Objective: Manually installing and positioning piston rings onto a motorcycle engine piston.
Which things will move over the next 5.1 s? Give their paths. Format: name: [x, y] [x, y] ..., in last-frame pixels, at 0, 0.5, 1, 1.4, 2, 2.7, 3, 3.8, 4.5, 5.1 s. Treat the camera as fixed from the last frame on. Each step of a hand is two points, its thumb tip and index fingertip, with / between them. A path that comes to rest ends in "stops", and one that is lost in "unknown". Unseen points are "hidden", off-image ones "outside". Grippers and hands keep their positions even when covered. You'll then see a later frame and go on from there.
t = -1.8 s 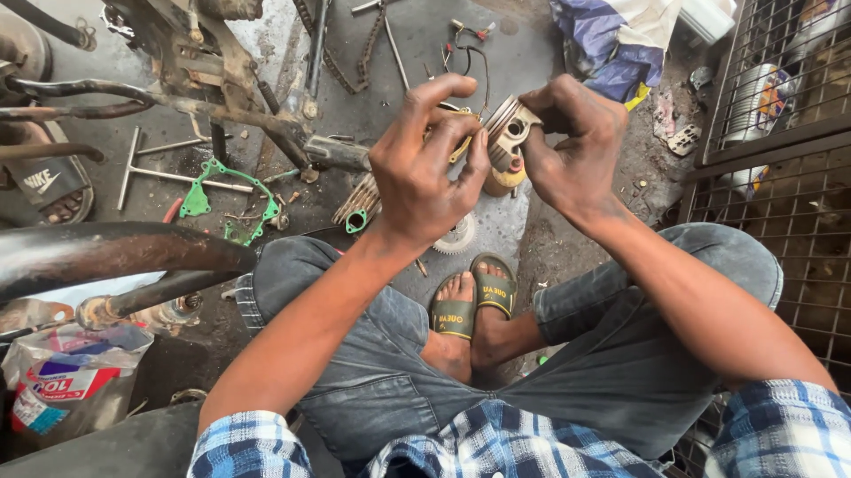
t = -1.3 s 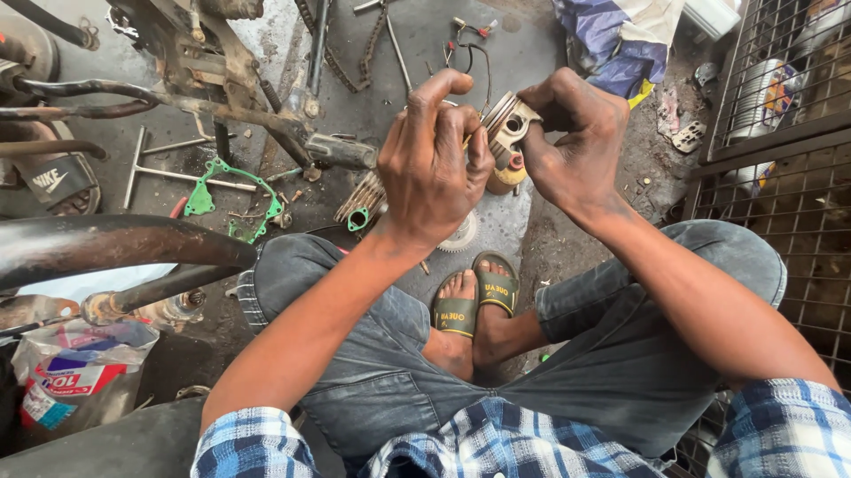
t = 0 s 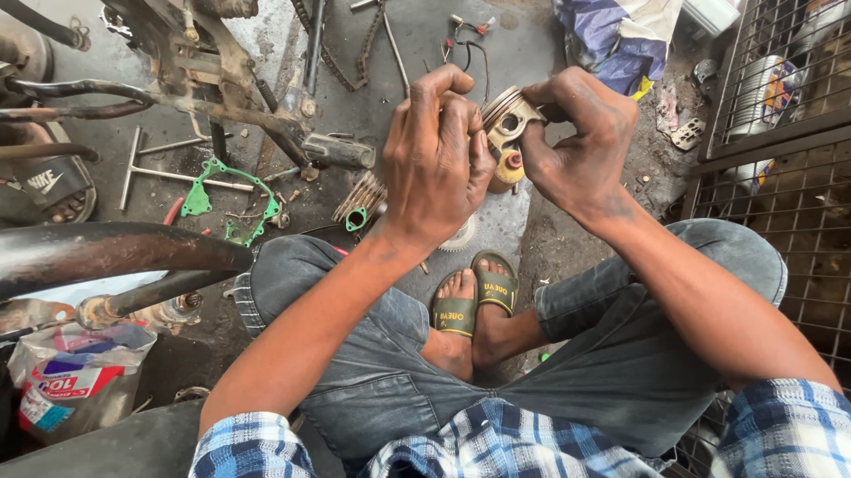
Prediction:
metal engine piston: [508, 119] [507, 118] [508, 118] [508, 118] [507, 117] [519, 123] [526, 135] [523, 133] [480, 116] [489, 131]
left hand: [478, 133]/[470, 121] [482, 132]/[469, 124] [482, 132]/[470, 122] [481, 133]/[465, 123] [482, 136]/[467, 127] [489, 128]/[487, 97] [494, 171]/[510, 96] [515, 186]/[506, 93] [476, 135]/[479, 64] [491, 156]/[472, 60]
right hand: [538, 109]/[536, 99] [535, 110]/[534, 104] [534, 107]/[534, 103] [534, 109]/[534, 104] [534, 110]/[533, 103] [526, 106]/[536, 104] [521, 125]/[532, 117] [513, 123]/[515, 110] [544, 98]/[536, 91] [532, 128]/[542, 123]

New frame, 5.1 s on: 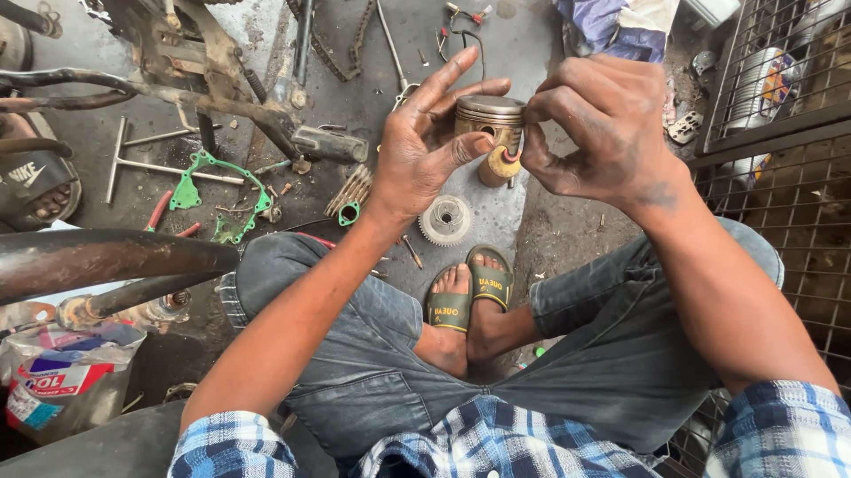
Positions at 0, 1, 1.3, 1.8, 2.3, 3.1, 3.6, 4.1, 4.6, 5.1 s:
metal engine piston: [489, 123] [489, 114] [482, 107] [479, 107] [482, 116] [466, 121] [511, 99] [507, 119] [501, 122] [507, 128]
left hand: [492, 149]/[472, 50] [485, 127]/[469, 48] [481, 126]/[472, 52] [459, 125]/[474, 47] [448, 124]/[482, 56] [448, 137]/[478, 48] [494, 160]/[486, 60] [487, 167]/[494, 79] [489, 171]/[490, 89] [498, 171]/[496, 100]
right hand: [534, 120]/[544, 115] [529, 121]/[532, 115] [520, 123]/[526, 115] [525, 120]/[518, 116] [528, 124]/[518, 118] [516, 125]/[515, 107] [493, 137]/[564, 44] [491, 150]/[537, 58] [501, 164]/[543, 64] [517, 163]/[527, 81]

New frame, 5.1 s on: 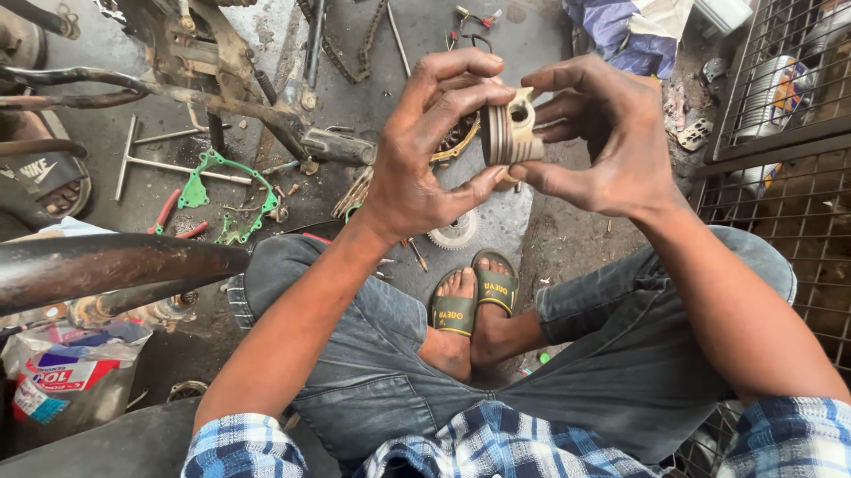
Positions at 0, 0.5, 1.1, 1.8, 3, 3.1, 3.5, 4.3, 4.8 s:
metal engine piston: [512, 129] [503, 124] [493, 117] [500, 142] [462, 89] [463, 89] [473, 97] [465, 104] [469, 107]
left hand: [503, 171]/[502, 101] [494, 154]/[490, 89] [488, 156]/[474, 96] [498, 177]/[482, 109] [459, 89]/[455, 67] [469, 97]/[464, 81] [482, 126]/[475, 81] [474, 122]/[468, 94] [479, 131]/[472, 93]
right hand: [521, 164]/[533, 83] [509, 173]/[526, 92] [509, 163]/[527, 97] [521, 184]/[530, 94] [487, 193]/[480, 185] [487, 195]/[482, 182] [458, 207]/[466, 176] [461, 200]/[463, 185] [471, 198]/[468, 191]

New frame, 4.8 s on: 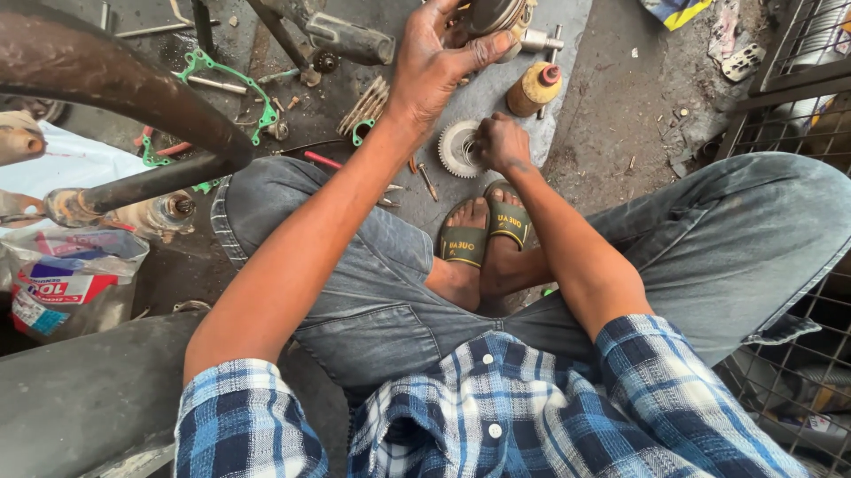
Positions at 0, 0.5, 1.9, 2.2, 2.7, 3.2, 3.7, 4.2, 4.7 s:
metal engine piston: [496, 17] [493, 24] [477, 2] outside outside outside outside stops
left hand: [506, 46]/[500, 1] [506, 45]/[501, 8] [495, 31]/outside [488, 16]/outside outside outside outside outside outside
right hand: [482, 144]/[479, 136] [486, 130]/[480, 119] [544, 57]/[545, 55] outside outside outside outside outside outside

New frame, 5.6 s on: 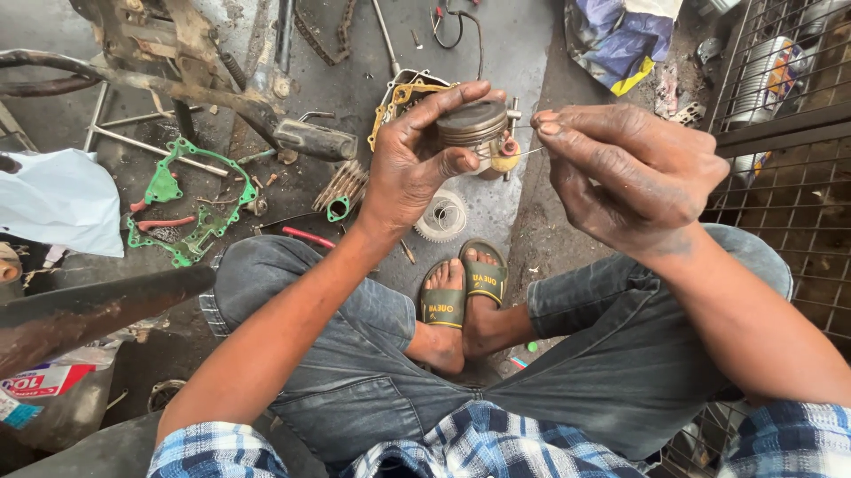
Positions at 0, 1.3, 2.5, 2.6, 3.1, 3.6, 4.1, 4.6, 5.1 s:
metal engine piston: [473, 134] [468, 133] [456, 138] [457, 137] [460, 138] [467, 140] [464, 132] stops
thin metal piston ring: [519, 142] [511, 146] [494, 139] [493, 140] [487, 128] [499, 131] [510, 129] stops
left hand: [476, 169]/[480, 85] [490, 153]/[482, 93] [475, 145]/[472, 81] [478, 146]/[471, 83] [479, 149]/[477, 79] [490, 165]/[476, 86] [443, 124]/[462, 54] [445, 127]/[463, 57] [467, 144]/[470, 60]
right hand: [561, 140]/[550, 126] [534, 149]/[524, 137] [525, 142]/[521, 132] [523, 141]/[519, 134] [520, 127]/[520, 114] [539, 128]/[535, 113] [549, 136]/[563, 130] [545, 133]/[562, 127] [548, 132]/[556, 126]

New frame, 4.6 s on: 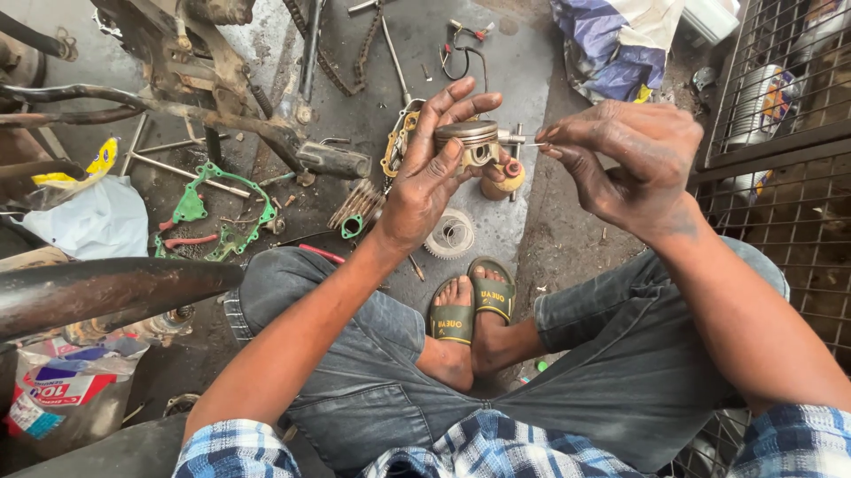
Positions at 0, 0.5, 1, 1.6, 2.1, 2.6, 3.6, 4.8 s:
metal engine piston: [468, 146] [469, 147] [463, 143] [461, 148] [459, 156] [480, 177] [500, 214] [498, 204]
thin metal piston ring: [509, 143] [507, 145] [498, 152] [493, 159] [484, 171] [486, 176] hidden [503, 196]
left hand: [452, 140]/[468, 80] [472, 155]/[475, 82] [477, 160]/[466, 82] [485, 164]/[467, 89] [488, 162]/[469, 106] [511, 197]/[508, 141] [507, 235]/[534, 185] [484, 221]/[525, 176]
right hand: [542, 144]/[556, 138] [545, 144]/[552, 138] [540, 159]/[540, 152] [540, 165]/[532, 158] [519, 190]/[514, 175] [515, 188]/[497, 165] [501, 210]/[486, 202] [509, 179]/[481, 155]

